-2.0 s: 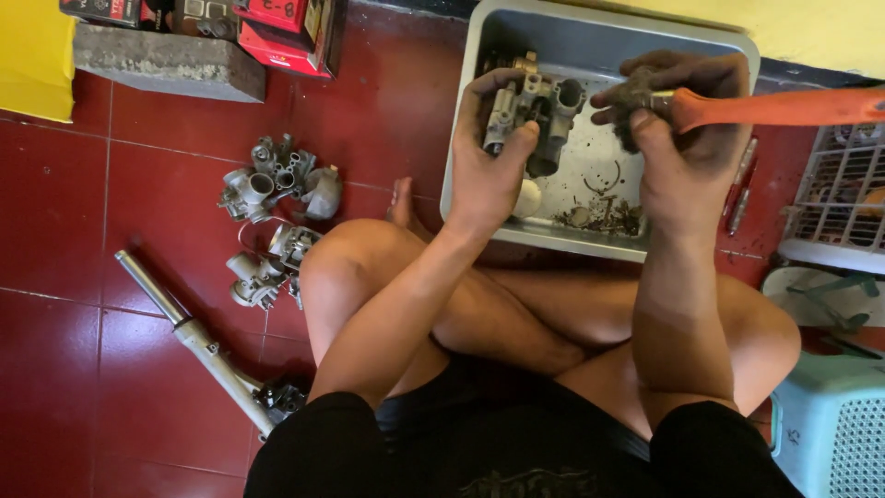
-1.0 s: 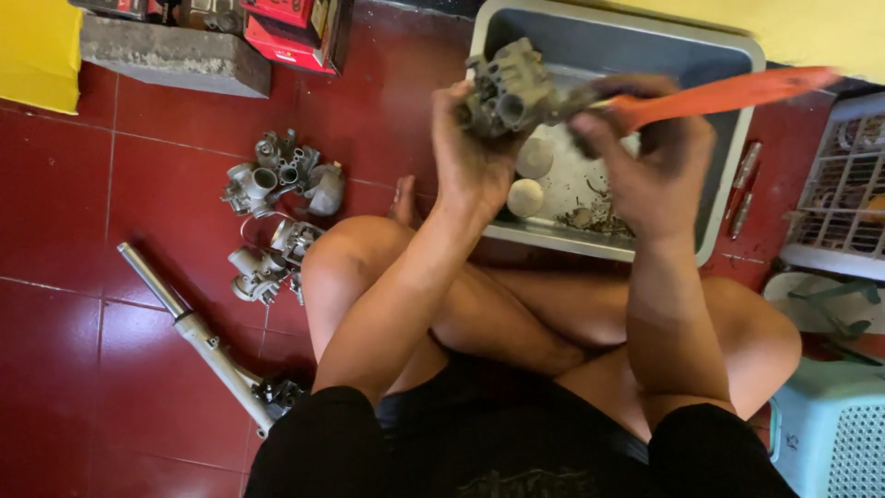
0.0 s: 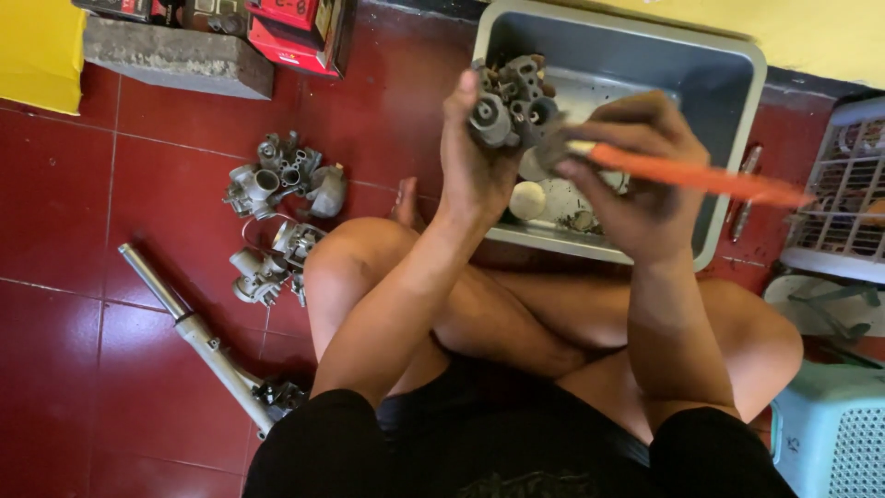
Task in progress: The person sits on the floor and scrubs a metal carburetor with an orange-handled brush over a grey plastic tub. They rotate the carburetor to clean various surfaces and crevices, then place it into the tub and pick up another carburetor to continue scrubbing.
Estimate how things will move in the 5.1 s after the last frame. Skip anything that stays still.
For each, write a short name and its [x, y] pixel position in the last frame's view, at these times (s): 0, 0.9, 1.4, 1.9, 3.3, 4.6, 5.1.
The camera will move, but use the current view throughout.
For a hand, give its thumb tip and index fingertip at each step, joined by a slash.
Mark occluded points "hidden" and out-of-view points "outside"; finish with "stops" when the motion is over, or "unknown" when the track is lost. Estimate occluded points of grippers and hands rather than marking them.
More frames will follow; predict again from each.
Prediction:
orange-handled brush: [664, 169] [746, 122] [701, 81] [638, 136] [770, 92] [663, 156] [745, 106]
dark grey carburetor: [512, 107] [517, 120] [532, 116] [546, 140] [516, 105] [538, 136] [530, 128]
left hand: [469, 78]/[524, 60] [471, 83]/[536, 73] [466, 79]/[551, 70] [506, 98]/[513, 126] [487, 90]/[534, 66] [550, 116]/[528, 94] [537, 107]/[529, 80]
right hand: [555, 160]/[577, 130] [623, 125]/[649, 108] [594, 119]/[606, 117] [551, 148]/[579, 133] [691, 90]/[703, 119] [556, 161]/[588, 144] [626, 124]/[652, 88]

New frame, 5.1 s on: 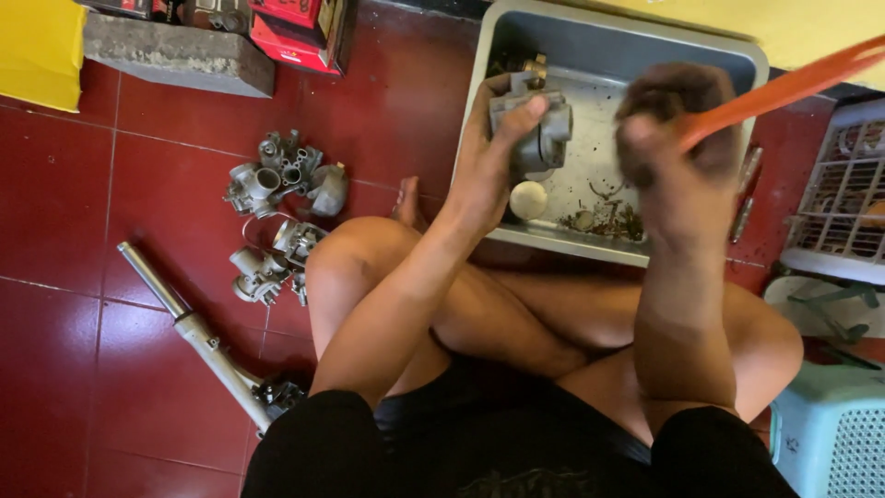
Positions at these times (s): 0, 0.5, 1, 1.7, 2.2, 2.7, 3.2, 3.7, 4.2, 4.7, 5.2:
orange-handled brush: [747, 105] [722, 142] [655, 129] [650, 107] [759, 90] [702, 153] [720, 146] [756, 108] [733, 139] [714, 104] [778, 110]
dark grey carburetor: [531, 127] [554, 125] [560, 147] [578, 151] [561, 130] [547, 136] [546, 140] [568, 164] [580, 183] [592, 183] [511, 125]
left hand: [539, 106]/[530, 79] [581, 166]/[533, 78] [584, 175]/[558, 97] [586, 185]/[584, 90] [587, 168]/[553, 67] [542, 124]/[575, 81] [544, 137]/[576, 86] [604, 208]/[589, 94] [612, 229]/[597, 105] [618, 234]/[602, 86] [484, 106]/[545, 55]
right hand: [628, 123]/[654, 87] [620, 129]/[657, 104] [587, 136]/[601, 134] [596, 126]/[623, 102] [659, 108]/[700, 92] [600, 137]/[630, 125] [600, 145]/[629, 144] [657, 112]/[740, 93] [629, 181]/[669, 138] [628, 129]/[681, 97] [691, 143]/[733, 110]

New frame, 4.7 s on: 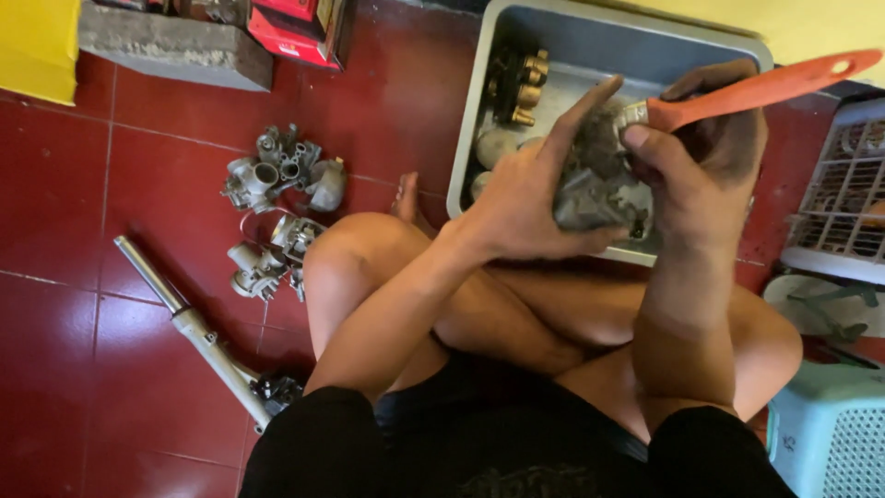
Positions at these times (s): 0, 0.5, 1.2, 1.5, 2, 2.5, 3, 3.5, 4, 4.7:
orange-handled brush: [719, 101] [784, 108] [738, 92] [750, 95] [624, 170] [662, 139] [657, 191] [640, 230] [713, 191] [622, 149]
dark grey carburetor: [595, 180] [513, 121] [499, 111] [516, 109] [524, 122] [526, 122] [542, 138] [542, 144] [546, 160] [566, 166]
left hand: [620, 232]/[606, 82] [486, 101]/[549, 50] [450, 68]/[505, 68] [457, 70]/[526, 67] [469, 89]/[516, 81] [476, 96]/[514, 97] [553, 149]/[535, 103] [542, 123]/[543, 114] [564, 172]/[551, 125] [594, 198]/[577, 116]
right hand: [632, 126]/[686, 94] [695, 141]/[737, 108] [659, 116]/[684, 95] [671, 111]/[702, 87] [568, 133]/[587, 114] [604, 111]/[618, 98] [586, 167]/[594, 142] [565, 200]/[555, 184] [605, 166]/[641, 142] [573, 149]/[607, 135]

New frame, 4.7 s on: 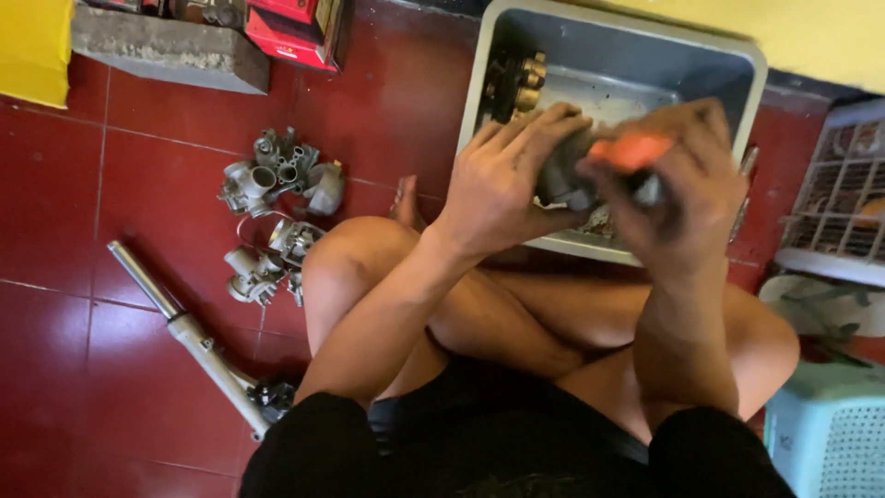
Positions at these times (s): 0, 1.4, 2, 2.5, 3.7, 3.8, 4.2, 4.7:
orange-handled brush: [625, 152] [616, 250] [607, 197] [726, 114] [613, 92] [605, 97] [604, 97] [593, 102]
dark grey carburetor: [567, 169] [532, 160] [526, 124] [531, 132] [598, 102] [594, 102] [605, 97] [600, 95]
left hand: [595, 200]/[579, 119] [515, 155]/[538, 119] [466, 89]/[520, 85] [461, 102]/[490, 105] [557, 116]/[576, 92] [552, 119]/[568, 91] [550, 127]/[579, 92] [558, 134]/[570, 89]
right hand: [575, 152]/[610, 139] [553, 224]/[565, 202] [524, 187]/[541, 168] [634, 109]/[636, 106] [582, 128]/[602, 85] [584, 129]/[592, 94] stops

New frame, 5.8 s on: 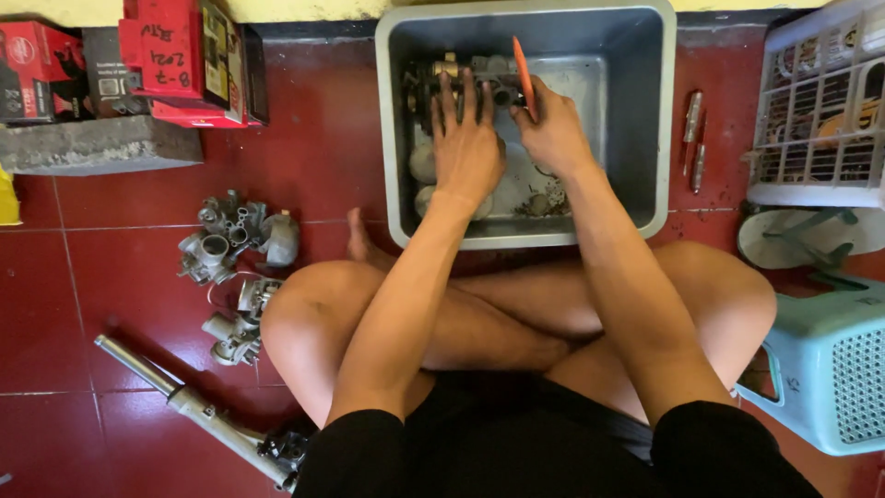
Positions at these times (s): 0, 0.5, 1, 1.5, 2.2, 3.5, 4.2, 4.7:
orange-handled brush: [526, 80] [537, 80] [794, 276] [527, 204] [610, 370] outside outside outside
dark grey carburetor: [495, 83] [511, 105] [527, 128] stops
silver carburetor: [231, 340] [231, 340] [231, 340] [474, 215] [478, 288] [607, 460] [580, 465] [569, 400]
left hand: [491, 134]/[486, 83] [513, 119]/[512, 72] [713, 300]/[732, 212] [493, 284]/[469, 199] [491, 359]/[454, 287] outside outside outside
right hand: [515, 109]/[509, 83] [551, 111]/[535, 84] [700, 264]/[731, 224] [501, 229]/[510, 213] [538, 395]/[553, 380] outside outside/[782, 483] outside/[820, 485]

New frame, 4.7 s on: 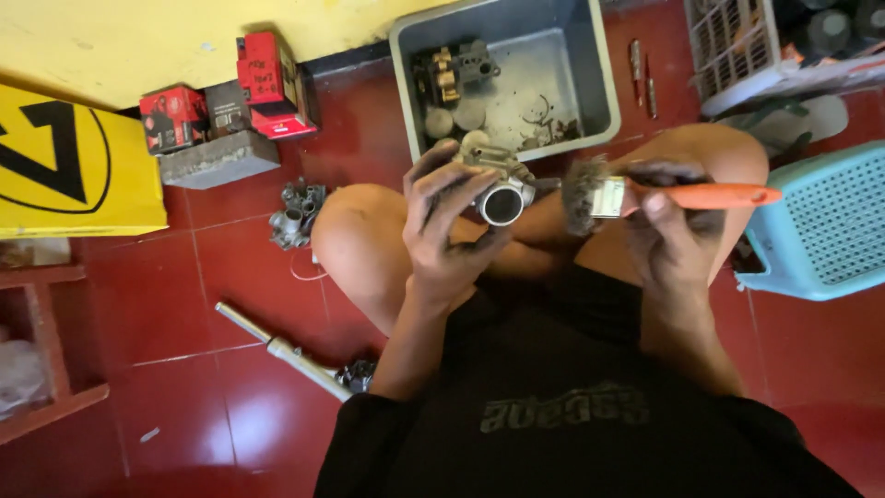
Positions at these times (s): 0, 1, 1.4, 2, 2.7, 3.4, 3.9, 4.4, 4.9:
orange-handled brush: [671, 196] [588, 117] [592, 118] [567, 129] [488, 152] [537, 125] [499, 150] [508, 137] [495, 145]
silver carburetor: [495, 184] [448, 90] [461, 54] [463, 84] [441, 109] [448, 120] [442, 113] [436, 108] [433, 107]
left hand: [510, 207]/[489, 177] [432, 82]/[460, 75] [445, 67]/[470, 43] [457, 98]/[476, 62] [459, 104]/[463, 79] [470, 121]/[479, 90] [454, 102]/[457, 83] [434, 101]/[447, 79] [441, 97]/[435, 78]
right hand: [652, 196]/[655, 171] [562, 114]/[580, 98] [575, 112]/[592, 98] [557, 135]/[579, 119] [478, 158]/[476, 146] [536, 109]/[544, 113] [492, 162]/[487, 150] [522, 176]/[516, 133] [515, 176]/[498, 136]

